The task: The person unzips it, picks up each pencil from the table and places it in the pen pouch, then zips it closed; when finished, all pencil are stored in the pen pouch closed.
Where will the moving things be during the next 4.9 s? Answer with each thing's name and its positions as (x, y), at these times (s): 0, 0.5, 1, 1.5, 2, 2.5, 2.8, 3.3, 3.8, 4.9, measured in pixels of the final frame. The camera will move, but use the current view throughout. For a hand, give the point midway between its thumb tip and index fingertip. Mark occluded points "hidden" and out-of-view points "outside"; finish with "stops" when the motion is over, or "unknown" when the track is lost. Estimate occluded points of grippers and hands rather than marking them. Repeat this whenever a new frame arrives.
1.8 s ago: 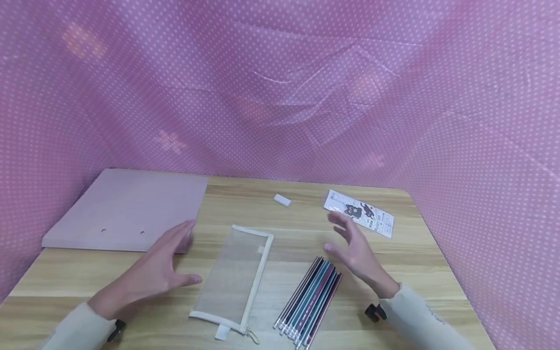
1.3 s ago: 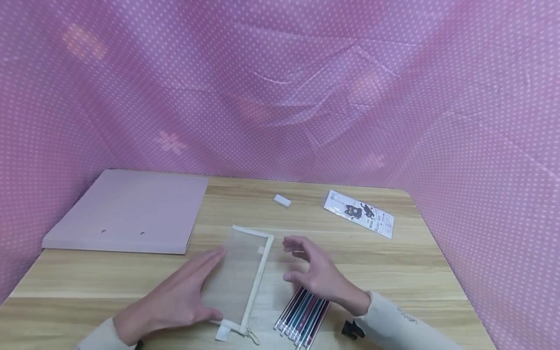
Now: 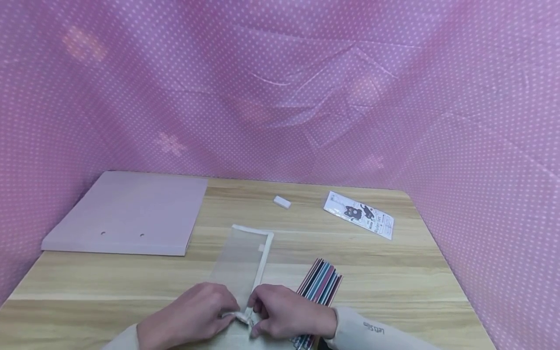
translucent mesh zipper pen pouch: (238, 271) (240, 261) (251, 251) (259, 244) (263, 239) (265, 243) (267, 245) (271, 251) (275, 253) (269, 246)
left hand: (233, 317) (240, 298) (249, 287) (254, 272) (256, 270) (253, 275) (253, 277) (251, 281) (252, 290) (252, 284)
right hand: (246, 320) (252, 296) (254, 283) (258, 267) (264, 258) (277, 240) (285, 231) (299, 219) (303, 218) (289, 222)

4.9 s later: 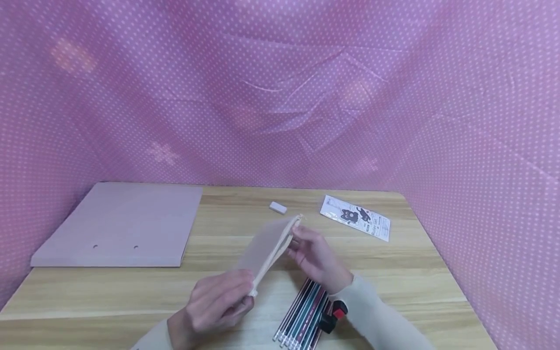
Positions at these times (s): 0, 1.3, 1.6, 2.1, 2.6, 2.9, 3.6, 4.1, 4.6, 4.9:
translucent mesh zipper pen pouch: (265, 252) (258, 261) (252, 265) (248, 263) (247, 264) (247, 264) stops
left hand: (248, 291) (258, 260) (244, 251) (233, 239) (235, 242) stops
right hand: (285, 227) (261, 261) (263, 259) (268, 261) (267, 262) (268, 263) (289, 256) (286, 299) (292, 300) (292, 301)

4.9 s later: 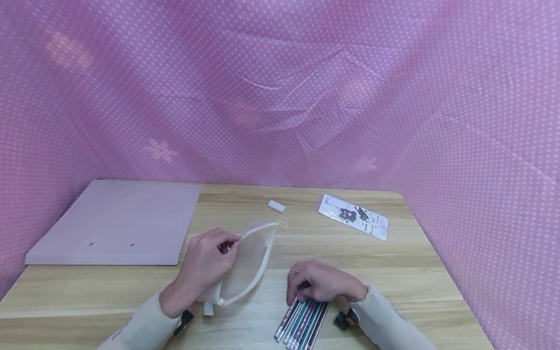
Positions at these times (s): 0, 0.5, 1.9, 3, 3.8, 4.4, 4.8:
translucent mesh zipper pen pouch: (242, 264) (241, 263) (241, 254) stops
pink striped pencil: (296, 299) (296, 267) (288, 219) (243, 242) hidden hidden hidden
left hand: (235, 242) (234, 241) (234, 233) (239, 232) (233, 230) stops
right hand: (290, 299) (282, 269) (290, 213) (243, 239) (267, 223) (290, 258) (285, 290)

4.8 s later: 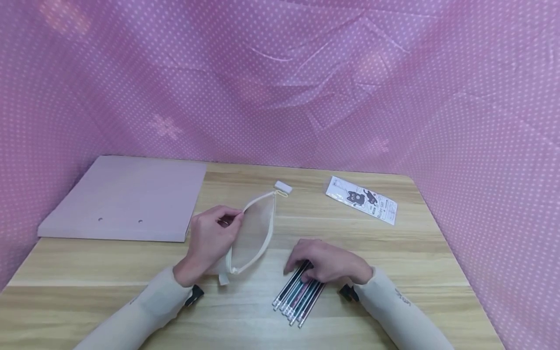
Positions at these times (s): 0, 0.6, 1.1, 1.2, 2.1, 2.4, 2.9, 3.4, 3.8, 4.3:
black striped pencil: (291, 280) (300, 275) (297, 258) (302, 245) (316, 205) (304, 203) (270, 213) (255, 224) (252, 225) (245, 227)
right hand: (291, 274) (295, 273) (286, 261) (287, 244) (314, 199) (305, 197) (274, 206) (254, 221) (249, 226) (253, 222)

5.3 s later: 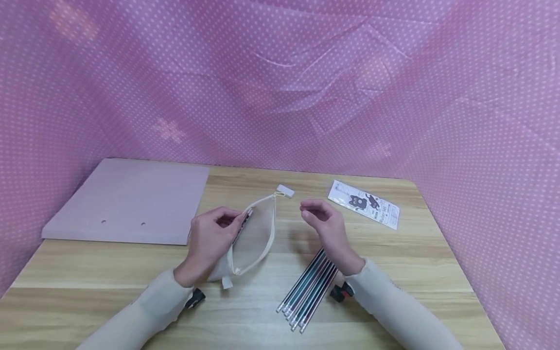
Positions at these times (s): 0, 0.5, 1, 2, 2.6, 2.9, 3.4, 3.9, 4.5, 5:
black striped pencil: (300, 279) (300, 279) (300, 279) (304, 285) (309, 258) (311, 224) (314, 206) (282, 214) (259, 229) (255, 229)
right hand: (298, 208) (291, 247) (291, 278) (295, 280) (290, 250) (304, 215) (310, 198) (286, 206) (259, 225) (254, 230)

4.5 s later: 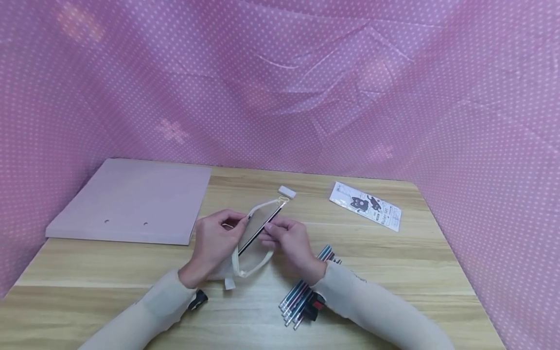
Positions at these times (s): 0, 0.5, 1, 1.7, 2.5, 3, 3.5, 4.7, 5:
black striped pencil: (263, 228) (259, 230) (255, 230) (245, 225) stops
teal striped pencil: (292, 292) (292, 292) (292, 292) (292, 292) (292, 292) (292, 292) (292, 292) (306, 243) (311, 221)
right hand: (261, 226) (256, 230) (252, 234) (270, 221) (317, 201) (288, 264) (296, 280) (287, 247) (301, 217)

